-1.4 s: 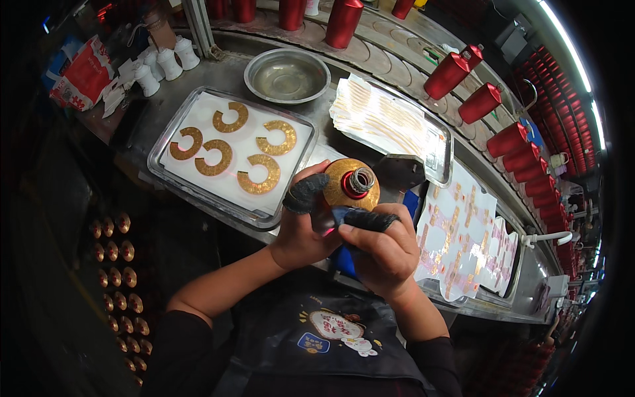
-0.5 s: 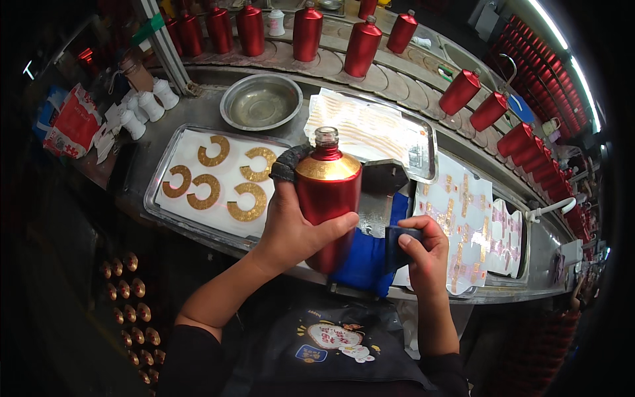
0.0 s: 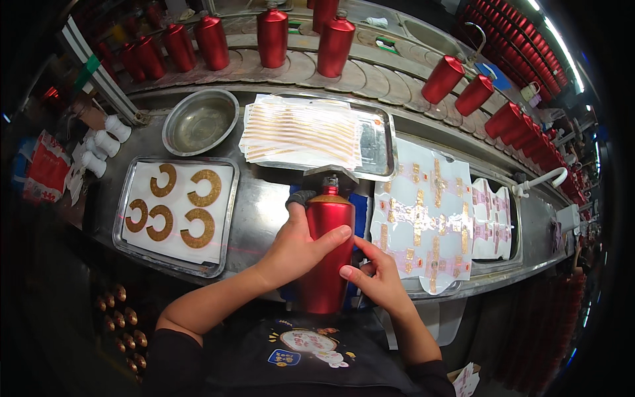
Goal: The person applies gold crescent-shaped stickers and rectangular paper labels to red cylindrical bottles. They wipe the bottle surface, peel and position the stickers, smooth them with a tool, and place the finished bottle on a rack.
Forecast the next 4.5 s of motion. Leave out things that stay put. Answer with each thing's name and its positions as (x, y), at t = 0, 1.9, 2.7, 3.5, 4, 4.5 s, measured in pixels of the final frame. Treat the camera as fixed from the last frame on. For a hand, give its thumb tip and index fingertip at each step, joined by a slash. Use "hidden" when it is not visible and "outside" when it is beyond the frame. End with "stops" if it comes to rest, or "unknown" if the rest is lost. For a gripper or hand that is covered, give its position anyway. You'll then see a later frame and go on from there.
thin gold strip decal: hidden (327, 301) (335, 297) (343, 300) (331, 298) (335, 299)
left hand: (346, 229)/(311, 214) (302, 292)/(291, 287) (328, 297)/(309, 250) (326, 296)/(298, 234) (297, 281)/(285, 232) (317, 297)/(297, 237)
right hand: (341, 272)/(352, 238) (347, 310)/(356, 311) (357, 298)/(362, 300) (366, 300)/(370, 305) (357, 301)/(362, 303) (358, 300)/(362, 303)

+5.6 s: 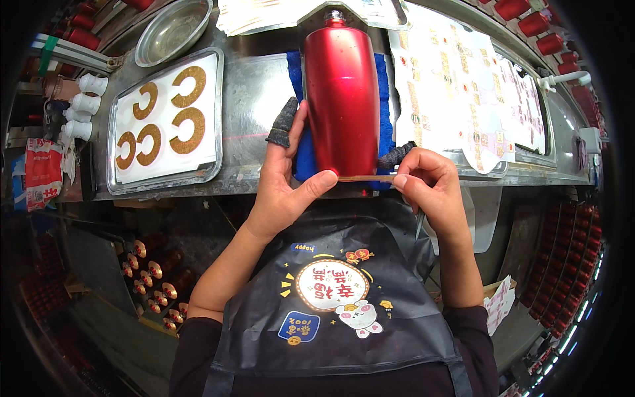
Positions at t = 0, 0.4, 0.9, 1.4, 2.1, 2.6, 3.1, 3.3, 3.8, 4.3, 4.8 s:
small dark blue squeegee: (418, 224) (416, 222) (412, 219) (408, 218) (412, 222) (412, 220) (413, 220) (414, 220) (416, 221) (406, 218) (420, 222)
thin gold strip decal: (363, 179) (359, 178) (357, 176) (368, 174) (350, 177) (365, 175) (350, 178) (350, 180) (362, 176) (357, 176) (357, 178)
left hand: (336, 176)/(300, 104) (329, 200)/(309, 144) (315, 203)/(324, 178) (329, 195)/(336, 179) (318, 191)/(315, 153) (326, 192)/(342, 177) (338, 182)/(336, 138) (314, 198)/(312, 164) (318, 191)/(334, 174) (348, 179)/(355, 150) (313, 195)/(320, 177)
right hand: (398, 177)/(402, 183) (393, 178)/(400, 181) (389, 175)/(396, 178) (383, 173)/(390, 176) (382, 182)/(388, 183) (386, 176)/(391, 179) (381, 182)/(386, 181) (388, 188)/(395, 188) (390, 179)/(397, 179) (381, 177)/(384, 173) (393, 181)/(400, 183)

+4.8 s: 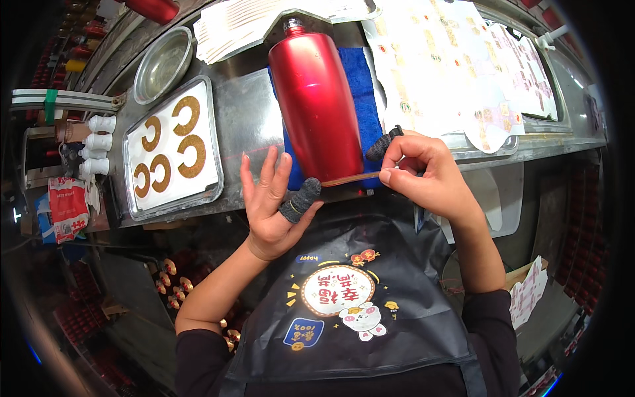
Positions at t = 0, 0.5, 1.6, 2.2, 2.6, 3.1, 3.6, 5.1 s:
left hand: (313, 201)/(314, 183) (340, 189)/(339, 184) (322, 197)/(332, 184) (318, 197)/(299, 159) (312, 200)/(317, 181) (344, 186)/(345, 173) (311, 204)/(299, 177) (310, 203)/(311, 184)
right hand: (384, 177)/(393, 179) (378, 169)/(383, 170) (382, 174)/(390, 174) (377, 183)/(384, 181) (388, 177)/(395, 177) (377, 173)/(384, 173) (378, 184)/(386, 183) (382, 185)/(389, 184)

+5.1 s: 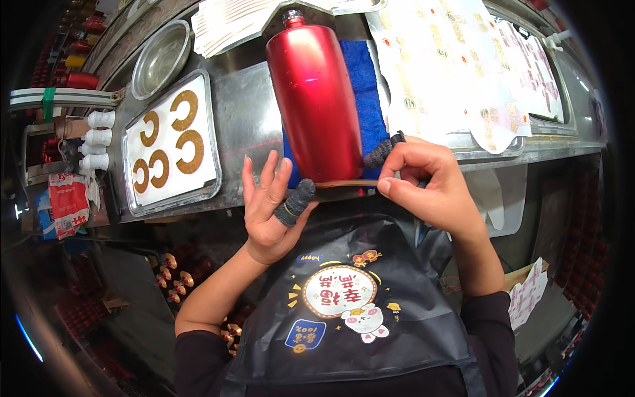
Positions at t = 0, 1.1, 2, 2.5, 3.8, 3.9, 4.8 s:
small dark blue squeegee: (422, 232) (404, 222) hidden hidden (379, 229) stops
left hand: (310, 201)/(311, 182) (313, 198)/(295, 162) (338, 179)/(322, 135) (314, 183)/(289, 130) (329, 186)/(305, 136) (331, 186)/(305, 136) (318, 213)/(302, 180)
right hand: (384, 185)/(392, 184) (366, 176)/(377, 170) (375, 181)/(371, 163) (331, 176)/(361, 149) (349, 175)/(365, 151) (349, 175)/(365, 150) (329, 181)/(358, 145)

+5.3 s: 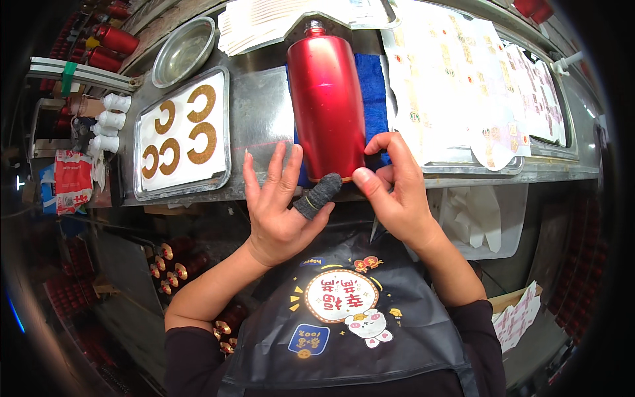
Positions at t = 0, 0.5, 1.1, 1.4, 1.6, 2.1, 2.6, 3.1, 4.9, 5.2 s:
red bottle with gold shoulder: (326, 103) (320, 104) (322, 104) (324, 109) (331, 105) (333, 107) (330, 109) (326, 115) (336, 112) (327, 99)
small dark blue squeegee: (375, 228) (376, 225) hidden hidden hidden hidden hidden (518, 106) (501, 57) (546, 85)
thin gold strip decal: (345, 180) (323, 178) (331, 180) (335, 181) (334, 180) (329, 183) (340, 182) (335, 189) (341, 190) (337, 180)
gold-lettered label decal: hidden hidden hidden hidden hidden hidden hidden (513, 80) (472, 26) (418, 43)
left hand: (320, 204)/(325, 178) (314, 196)/(328, 176) (339, 179)/(359, 132) (348, 175)/(311, 118) (340, 179)/(305, 127) (330, 171)/(320, 130) (333, 177)/(310, 121) (335, 188)/(301, 128) (352, 191)/(313, 119) (309, 186)/(271, 100)
right hand: (351, 180)/(370, 156) (367, 171)/(365, 155) (365, 209)/(359, 188) (366, 206)/(365, 186) (371, 205)/(370, 186) (361, 215)/(350, 199) (447, 114)/(447, 107) (511, 79)/(511, 79) (486, 16)/(492, 18) (453, 6)/outside

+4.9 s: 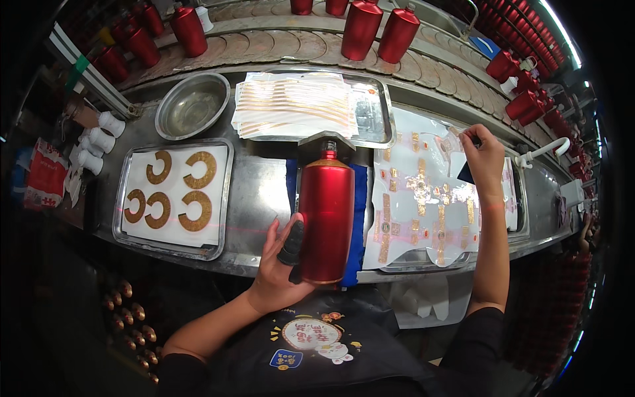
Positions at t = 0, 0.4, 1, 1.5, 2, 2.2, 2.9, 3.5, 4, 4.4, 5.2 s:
small dark blue squeegee: (467, 172) (485, 241) (383, 198) hidden hidden hidden hidden hidden hidden hidden hidden
gold-lettered label decal: (449, 143) (409, 205) (328, 223) (326, 211) (323, 209) (325, 208) (328, 214) (327, 213) (327, 216) (321, 215) (321, 216)
left hand: (326, 280)/(309, 224) (309, 286)/(285, 211) (299, 244)/(292, 227) (311, 259)/(305, 199) (312, 272)/(307, 196) (319, 279)/(298, 193) (319, 266)/(312, 200) (317, 264)/(313, 199) (315, 265)/(313, 202) (304, 263)/(292, 199) (305, 264)/(287, 200)
right hand: (465, 135)/(469, 136) (443, 181)/(453, 174) (334, 179)/(333, 167) (345, 260)/(339, 203) (340, 264)/(335, 205) (344, 260)/(340, 203) (331, 263)/(333, 199) (327, 260)/(332, 195) (327, 259)/(331, 195) (319, 255)/(323, 193) (328, 264)/(335, 202)

